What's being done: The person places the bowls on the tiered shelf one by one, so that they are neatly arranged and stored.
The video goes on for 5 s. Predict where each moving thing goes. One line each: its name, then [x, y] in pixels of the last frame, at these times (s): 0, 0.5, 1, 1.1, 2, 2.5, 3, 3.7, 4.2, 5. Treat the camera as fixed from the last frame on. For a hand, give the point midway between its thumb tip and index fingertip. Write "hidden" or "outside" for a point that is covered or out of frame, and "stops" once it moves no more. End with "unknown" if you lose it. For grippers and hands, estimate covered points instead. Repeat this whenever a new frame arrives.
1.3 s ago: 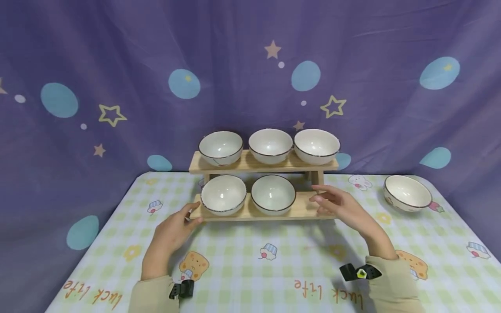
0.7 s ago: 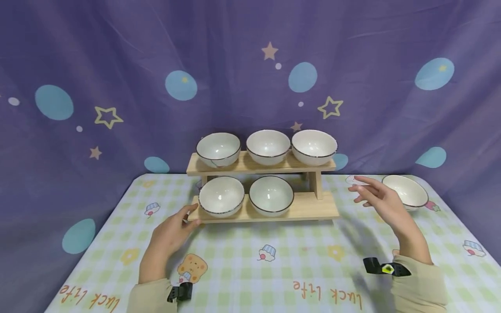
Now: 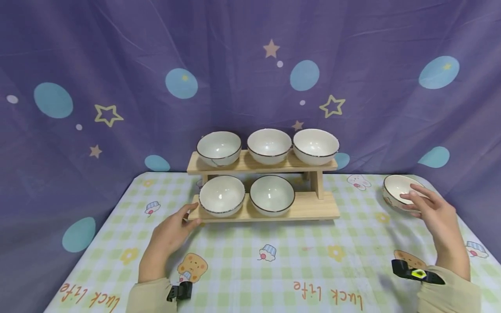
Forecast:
white ceramic bowl with dark rim: [405, 193] [405, 193] [405, 193] [405, 193] [406, 192] [406, 192] [402, 193] [388, 193] [389, 193] [374, 195]
right hand: [403, 188] [421, 195] [421, 203] [421, 202] [418, 199] [417, 199] [416, 201] [404, 196] [404, 192] [386, 190]

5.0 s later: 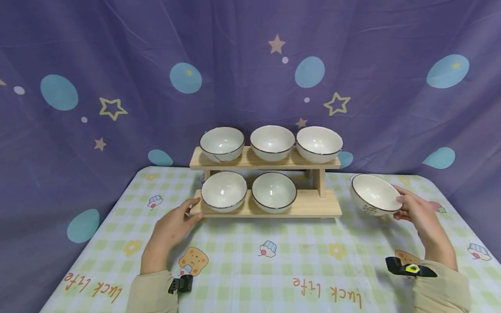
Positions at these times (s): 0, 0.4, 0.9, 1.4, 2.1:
white ceramic bowl with dark rim: [377, 195] [361, 195] [341, 195] [325, 196] [321, 196]
right hand: [389, 190] [373, 186] [354, 185] [337, 187] [334, 188]

